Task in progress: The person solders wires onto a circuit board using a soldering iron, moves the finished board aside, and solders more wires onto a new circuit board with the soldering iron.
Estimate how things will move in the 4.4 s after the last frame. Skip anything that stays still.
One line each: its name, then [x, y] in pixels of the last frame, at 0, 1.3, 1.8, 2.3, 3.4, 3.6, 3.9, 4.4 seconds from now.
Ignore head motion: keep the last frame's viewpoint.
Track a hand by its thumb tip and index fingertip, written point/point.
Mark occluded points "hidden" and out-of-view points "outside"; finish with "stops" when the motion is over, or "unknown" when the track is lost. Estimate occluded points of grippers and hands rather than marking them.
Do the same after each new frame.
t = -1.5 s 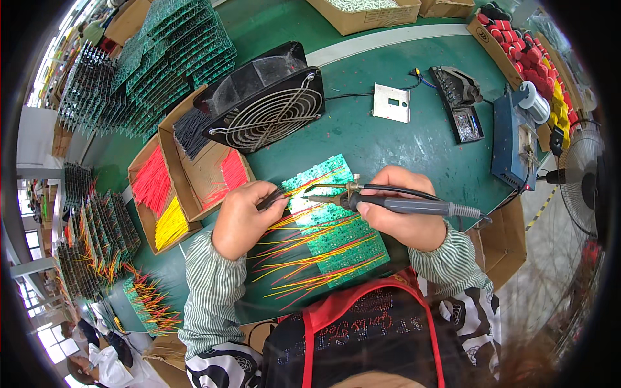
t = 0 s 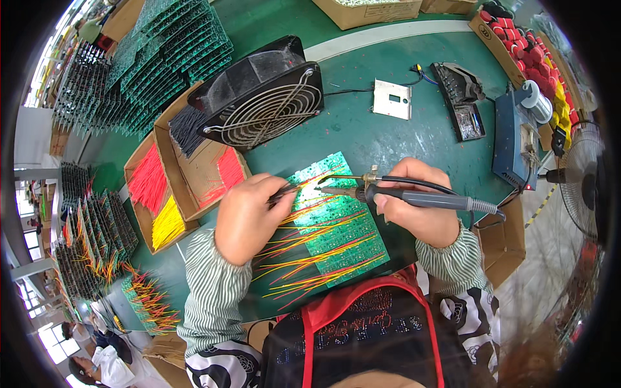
grey soldering iron: [409, 198] [419, 192] [420, 190] [434, 188] [420, 230] [403, 231] [397, 229] [400, 227]
bunch of black wires: [280, 195] [303, 181] [302, 181] [321, 171] [278, 223] stops
left hand: [285, 194]/[279, 188] [311, 186]/[304, 178] [312, 187]/[304, 180] [324, 177]/[317, 170] [283, 221]/[277, 216] [291, 224]/[284, 220] stops
right hand: [377, 200]/[387, 193] [391, 192]/[398, 187] [393, 191]/[402, 185] [408, 188]/[414, 181] [391, 231]/[401, 222] [375, 234]/[385, 225] [366, 232]/[376, 223] [372, 230]/[382, 221]

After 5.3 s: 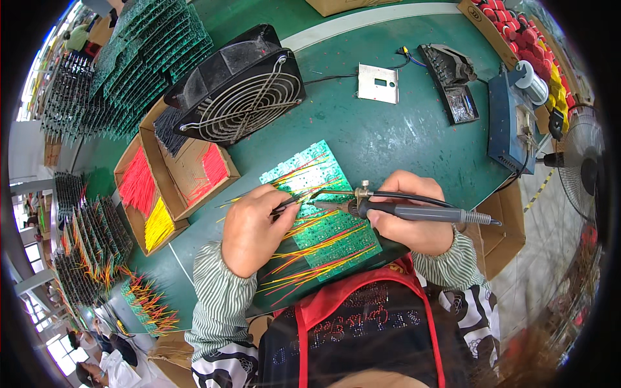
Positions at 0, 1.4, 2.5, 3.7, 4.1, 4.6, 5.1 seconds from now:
grey soldering iron: [402, 210] [429, 205] [441, 210] [400, 241] [415, 238] [411, 236] [422, 237]
bunch of black wires: [282, 207] hidden [316, 190] [278, 238] [273, 239] [294, 229] [289, 228]
left hand: [294, 209]/[286, 203] [288, 191]/[283, 186] [318, 192]/[312, 185] [290, 239]/[284, 235] [276, 230]/[270, 226] [304, 230]/[297, 224] [294, 227]/[289, 221]
right hand: [371, 215]/[380, 205] [401, 206]/[408, 199] [415, 210]/[422, 202] [372, 245]/[382, 235] [387, 242]/[397, 231] [382, 239]/[392, 229] [394, 237]/[404, 229]

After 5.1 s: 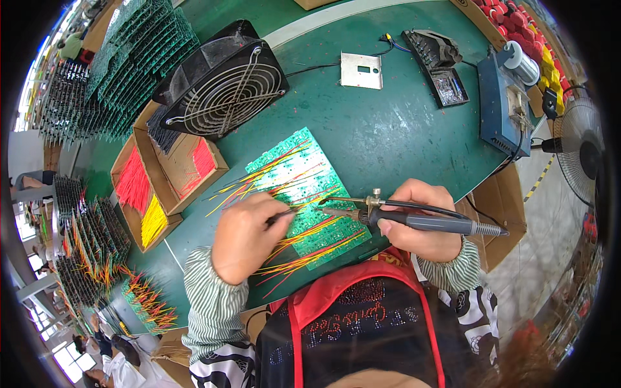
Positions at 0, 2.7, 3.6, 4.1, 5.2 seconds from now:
grey soldering iron: [411, 221] [419, 248] [395, 249] [411, 247] [426, 243]
bunch of black wires: [277, 217] hidden [280, 249] [293, 243] hidden
left hand: [281, 216]/[276, 211] [278, 243]/[274, 239] [292, 248]/[286, 245] [298, 245]/[291, 243] [294, 230]/[288, 227]
right hand: [381, 222]/[392, 213] [395, 250]/[406, 240] [368, 255]/[379, 243] [385, 251]/[395, 241] [399, 246]/[410, 234]

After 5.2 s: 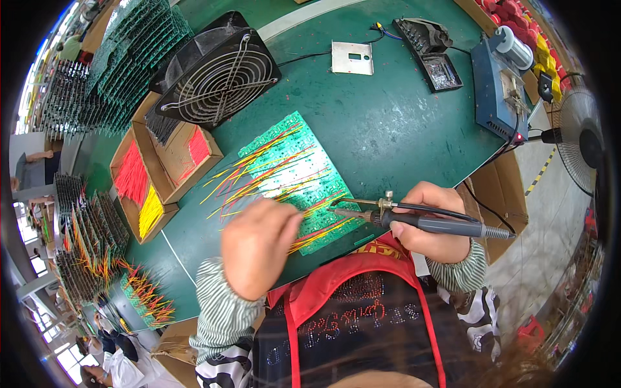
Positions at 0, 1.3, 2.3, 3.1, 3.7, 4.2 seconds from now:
grey soldering iron: [421, 223] [437, 215] [443, 200] [432, 180] [434, 189] [437, 196]
left hand: [286, 214]/[280, 210] [326, 208]/[321, 206] [211, 205]/[210, 203] [177, 122]/[175, 113] [170, 119]/[169, 116] [172, 129]/[175, 133]
right hand: [393, 227]/[404, 215] [414, 216]/[422, 205] [419, 204]/[427, 195] [403, 181]/[413, 174] [407, 190]/[416, 181] [411, 197]/[420, 188]

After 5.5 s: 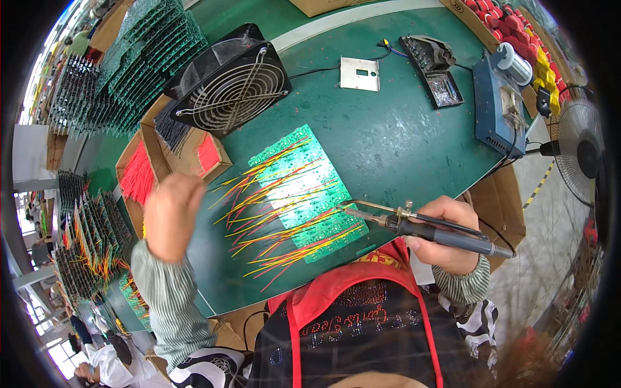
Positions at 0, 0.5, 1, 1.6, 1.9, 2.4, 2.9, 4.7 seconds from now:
grey soldering iron: [433, 234] [407, 267] [399, 262] [412, 261] [417, 258] [413, 257] [432, 253] [445, 244]
bunch of black wires: hidden [288, 261] [285, 263] [276, 262] [307, 255] [305, 256] hidden hidden
left hand: [199, 194]/[197, 191] [299, 261]/[296, 257] [300, 262]/[294, 260] [292, 259]/[288, 256] [313, 257]/[310, 253] [315, 254]/[311, 251] [321, 247]/[318, 244] [345, 239]/[340, 238]
right hand: [407, 240]/[419, 223] [382, 272]/[393, 260] [372, 267]/[382, 257] [388, 266]/[398, 254] [394, 262]/[404, 252] [390, 262]/[400, 252] [409, 257]/[418, 247] [424, 246]/[433, 236]

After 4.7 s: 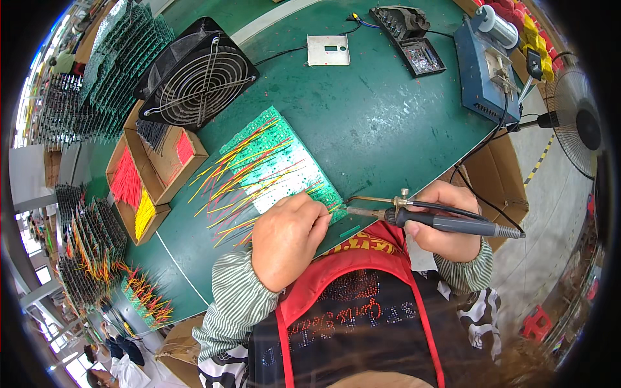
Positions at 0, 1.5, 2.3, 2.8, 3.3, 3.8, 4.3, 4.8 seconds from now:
grey soldering iron: [433, 222] [406, 148] [408, 152] [410, 155] [399, 150] [333, 144] [330, 142] [328, 139]
bunch of short red wires: hidden [191, 140] [181, 136] [171, 133] [157, 163] [225, 171] [224, 174] [220, 173]
left hand: [325, 221]/[319, 220] [191, 138]/[192, 134] [182, 136]/[181, 134] [176, 130]/[176, 126] [164, 157]/[165, 154] [232, 170]/[228, 168] stops
right hand: [408, 225]/[418, 213] [374, 150]/[387, 143] unknown

